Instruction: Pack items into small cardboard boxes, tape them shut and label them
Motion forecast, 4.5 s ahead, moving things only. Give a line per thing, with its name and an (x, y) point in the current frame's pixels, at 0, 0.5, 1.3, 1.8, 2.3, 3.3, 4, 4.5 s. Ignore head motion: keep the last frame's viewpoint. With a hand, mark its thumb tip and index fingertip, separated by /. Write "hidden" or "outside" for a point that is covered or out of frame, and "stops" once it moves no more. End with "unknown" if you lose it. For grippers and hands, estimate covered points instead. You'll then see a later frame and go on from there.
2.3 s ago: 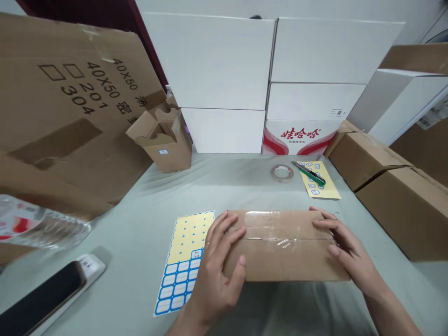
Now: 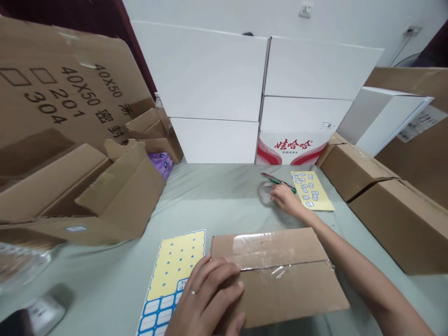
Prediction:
roll of clear tape: (269, 191) (304, 262) (286, 271) (283, 277) (269, 275) (262, 238) (298, 182) hidden
left hand: (230, 302)/(243, 291) (266, 270)/(269, 276) (281, 331)/(273, 310) (291, 324)/(283, 308) (263, 313)/(263, 298) (238, 271)/(241, 272) (175, 255)/(191, 232) outside/(178, 305)
right hand: (273, 197)/(270, 198) (324, 284)/(310, 283) (318, 312)/(317, 299) (313, 318)/outside (305, 261)/(309, 268) (291, 257)/(300, 258) (304, 202)/(300, 198) unknown

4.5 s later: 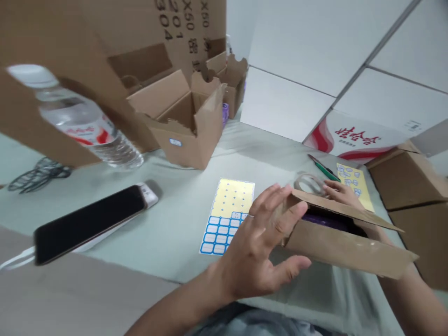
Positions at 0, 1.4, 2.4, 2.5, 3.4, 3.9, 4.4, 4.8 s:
small cardboard box with taped flaps: (339, 233) (311, 231) (316, 237) (316, 238) (355, 241) (384, 265) stops
roll of clear tape: hidden (320, 191) (320, 191) (320, 191) (316, 191) (425, 212) (378, 227) (419, 243)
left hand: (309, 265)/(308, 211) (260, 220)/(261, 209) (267, 223)/(268, 211) (269, 224)/(271, 213) (294, 239)/(314, 226) (362, 242)/(348, 209) (327, 197)/(318, 187) (328, 197)/(319, 187)

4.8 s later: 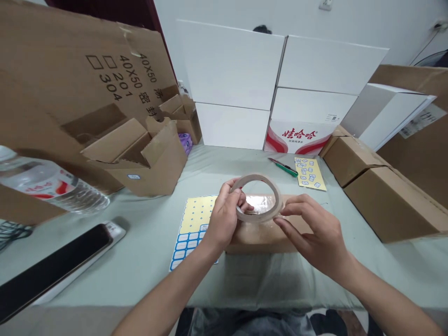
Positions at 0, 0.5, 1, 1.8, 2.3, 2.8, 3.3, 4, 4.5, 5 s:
small cardboard box with taped flaps: (267, 227) (267, 227) (267, 227) (269, 215) (274, 217) (268, 218) (262, 222) (270, 221) stops
roll of clear tape: (255, 198) (250, 197) (245, 187) (262, 185) (257, 190) (251, 192) (245, 195) (243, 195) (240, 194) (238, 199)
green utility knife: (283, 166) (283, 166) (283, 166) (283, 166) (283, 166) (283, 166) (283, 166) (283, 165) (318, 187) (294, 225)
left hand: (243, 188)/(244, 182) (238, 182)/(239, 175) (238, 179)/(237, 167) (259, 187)/(266, 176) (256, 191)/(262, 184) unknown
right hand: (280, 217)/(281, 218) (292, 211)/(297, 218) (292, 213)/(294, 219) (301, 214)/(291, 218) (302, 214)/(293, 218) (300, 223)/(285, 217) (269, 259)/(254, 209) (287, 171)/(289, 167) (315, 190)/(312, 181) (303, 235)/(292, 216)

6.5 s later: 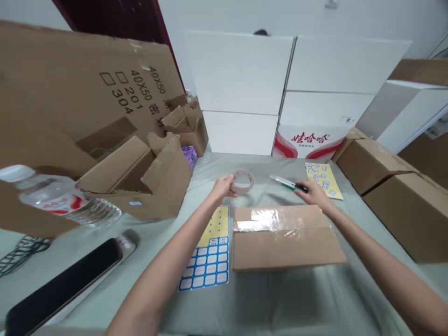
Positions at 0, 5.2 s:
green utility knife: (290, 184) (282, 177)
small open cardboard box with notched flaps and label: (142, 180) (284, 228)
left hand: (237, 174)/(237, 175) (238, 240)/(236, 210)
right hand: (295, 191)/(294, 186) (354, 274)/(345, 243)

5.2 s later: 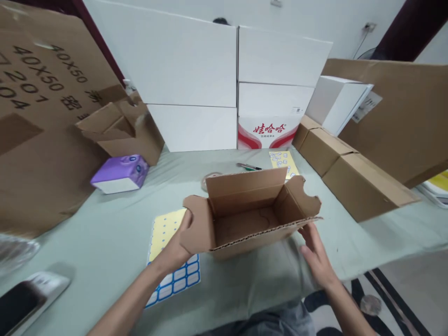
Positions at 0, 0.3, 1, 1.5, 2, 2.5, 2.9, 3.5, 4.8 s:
small open cardboard box with notched flaps and label: (251, 215) (249, 217) (232, 214) (225, 217) (227, 216) (233, 214) (231, 215) (230, 217) (232, 220)
left hand: (203, 237)/(199, 208) (232, 222)/(233, 206) (180, 198)/(199, 199) (148, 215)/(179, 198) unknown

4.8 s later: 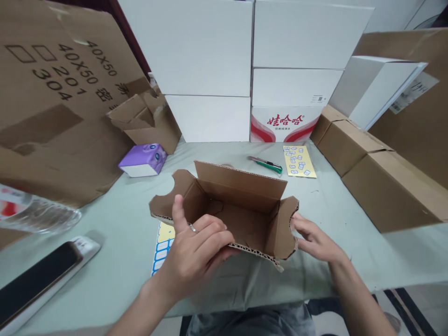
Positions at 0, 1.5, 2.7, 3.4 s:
small open cardboard box with notched flaps and label: (230, 213) hidden (244, 191) (245, 190)
right hand: (286, 239)/(287, 241) (289, 252)/(285, 232) (280, 230)/(274, 220) (283, 226)/(276, 223)

